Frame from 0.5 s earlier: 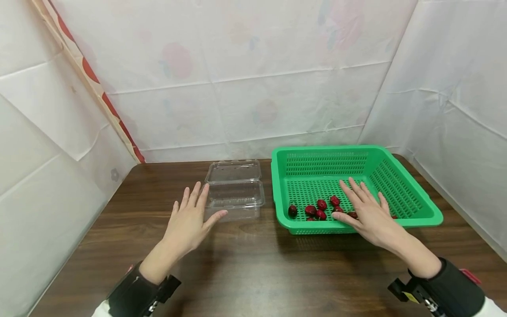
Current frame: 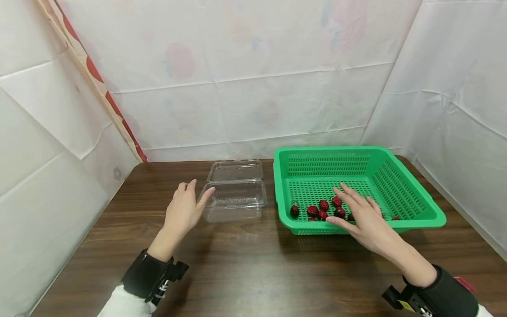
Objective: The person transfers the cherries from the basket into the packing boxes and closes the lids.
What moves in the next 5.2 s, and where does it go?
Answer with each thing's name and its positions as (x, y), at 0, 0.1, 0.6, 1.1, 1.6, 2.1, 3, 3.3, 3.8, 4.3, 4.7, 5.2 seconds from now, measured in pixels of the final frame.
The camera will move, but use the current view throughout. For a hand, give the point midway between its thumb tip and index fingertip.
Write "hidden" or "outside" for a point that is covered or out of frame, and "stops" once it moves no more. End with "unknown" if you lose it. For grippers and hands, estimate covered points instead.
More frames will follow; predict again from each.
left hand: (196, 186) (194, 186) (195, 192) (197, 201) (199, 204) stops
right hand: (325, 205) (323, 207) (318, 217) (318, 225) (319, 226) (319, 227) (325, 202) stops

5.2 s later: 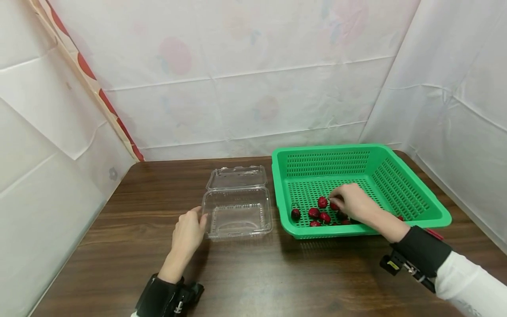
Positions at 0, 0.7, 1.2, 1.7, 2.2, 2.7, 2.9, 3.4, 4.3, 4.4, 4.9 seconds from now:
pair of red cherries: (328, 203) (318, 198) (295, 197) (271, 199) (249, 204) (241, 211) (241, 214) (241, 226) (243, 229) (243, 229) (246, 231)
right hand: (324, 201) (319, 197) (300, 197) (273, 198) (247, 204) (235, 211) (235, 215) (237, 226) (235, 230) (234, 231) (244, 238)

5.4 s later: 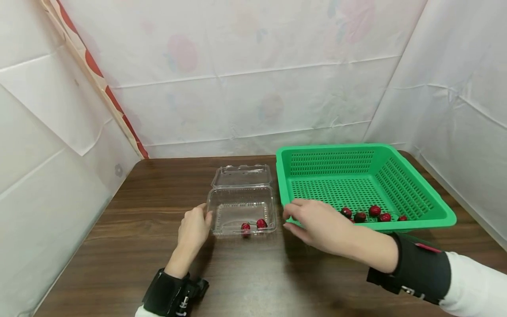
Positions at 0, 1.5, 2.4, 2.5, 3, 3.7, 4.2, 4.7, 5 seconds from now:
pair of red cherries: hidden (323, 219) (323, 219) (323, 219) (324, 219) (324, 217) (323, 212) (322, 203) (321, 198)

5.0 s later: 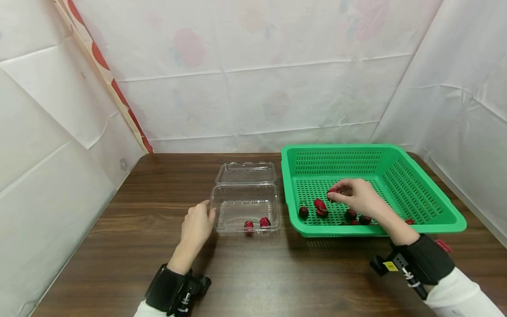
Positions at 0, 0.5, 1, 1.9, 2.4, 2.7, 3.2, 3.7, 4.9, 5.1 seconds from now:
pair of red cherries: (326, 198) (314, 195) (287, 198) (244, 208) (239, 213) (239, 215) (238, 219) (232, 222) stops
right hand: (323, 195) (312, 192) (286, 194) (242, 207) (236, 212) (235, 213) (234, 218) (233, 215) (249, 217) (258, 216)

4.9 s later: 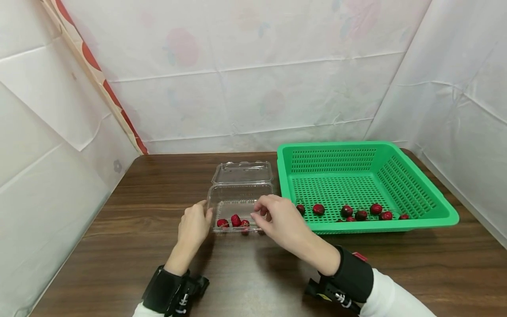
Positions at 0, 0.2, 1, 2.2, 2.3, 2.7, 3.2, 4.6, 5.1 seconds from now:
pair of dark red cherries: (354, 213) (354, 213) (354, 213) hidden hidden (346, 208) (346, 208) (346, 201) (343, 196)
right hand: (246, 217) (256, 215) (299, 204) (332, 208) (333, 209) (333, 209) (336, 211) (333, 197) (330, 190)

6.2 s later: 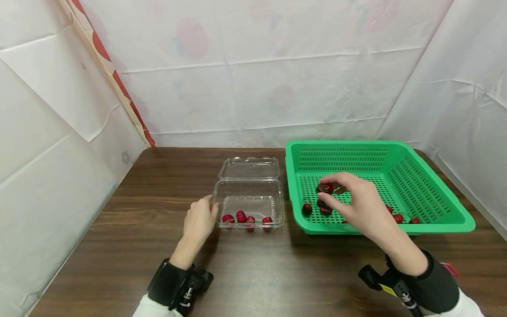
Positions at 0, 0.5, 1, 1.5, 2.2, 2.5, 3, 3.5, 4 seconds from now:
pair of dark red cherries: (325, 196) (300, 199) (273, 201) (256, 205) (254, 208) (254, 209) (254, 211) (256, 213) (258, 214)
right hand: (314, 192) (284, 200) (258, 202) (243, 206) (248, 208) (248, 208) (248, 212) (243, 211) (250, 209)

